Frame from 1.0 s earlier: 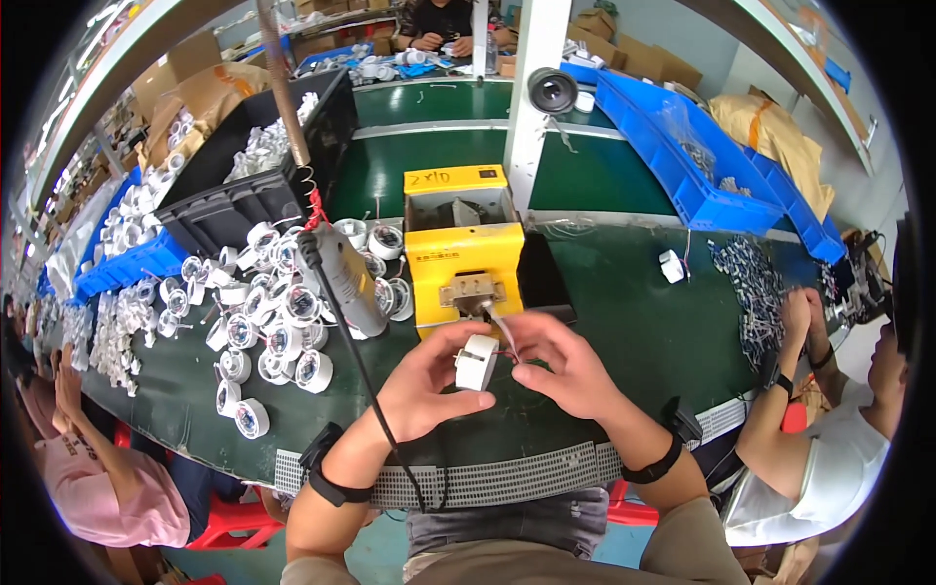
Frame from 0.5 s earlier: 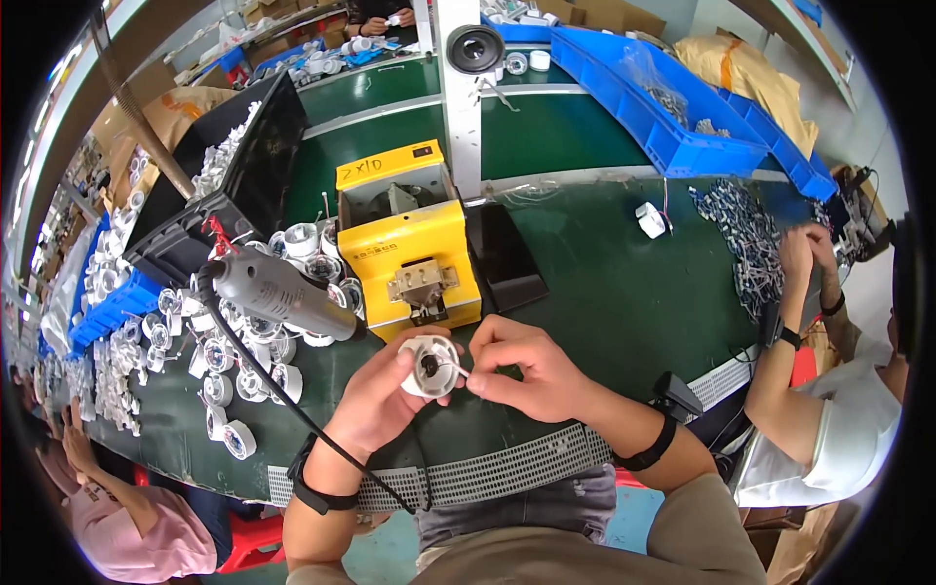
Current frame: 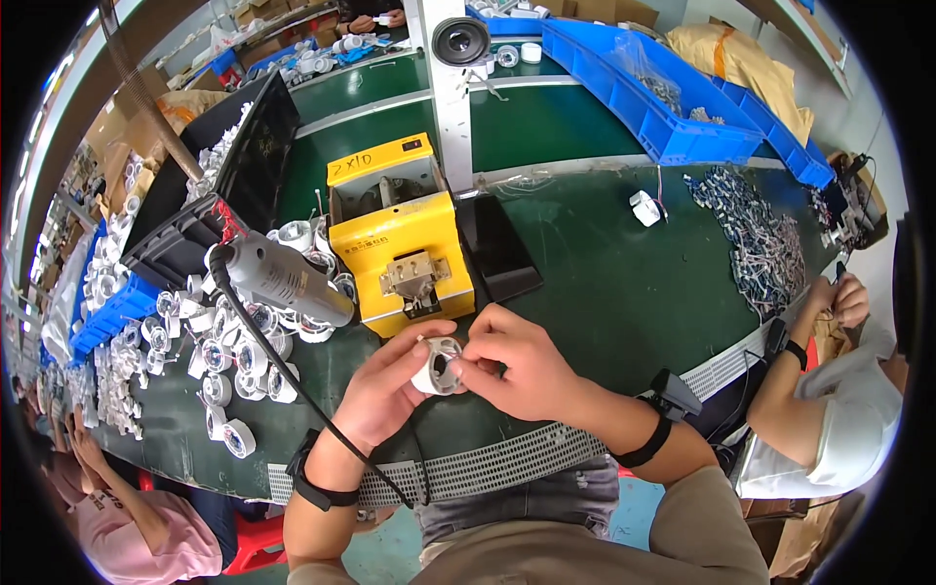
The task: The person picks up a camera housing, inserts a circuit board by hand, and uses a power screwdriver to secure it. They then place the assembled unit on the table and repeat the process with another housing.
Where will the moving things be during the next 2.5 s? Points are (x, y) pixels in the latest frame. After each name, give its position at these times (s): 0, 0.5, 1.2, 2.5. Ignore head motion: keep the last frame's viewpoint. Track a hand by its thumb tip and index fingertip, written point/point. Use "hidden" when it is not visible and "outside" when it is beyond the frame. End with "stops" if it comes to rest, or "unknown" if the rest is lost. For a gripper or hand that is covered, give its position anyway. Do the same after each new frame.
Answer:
left hand: (416, 340)/(448, 329) (401, 350)/(419, 319) (426, 375)/(445, 305) (421, 348)/(432, 335)
right hand: (462, 374)/(469, 365) (470, 369)/(460, 350) (459, 362)/(461, 332) (307, 326)/(313, 236)

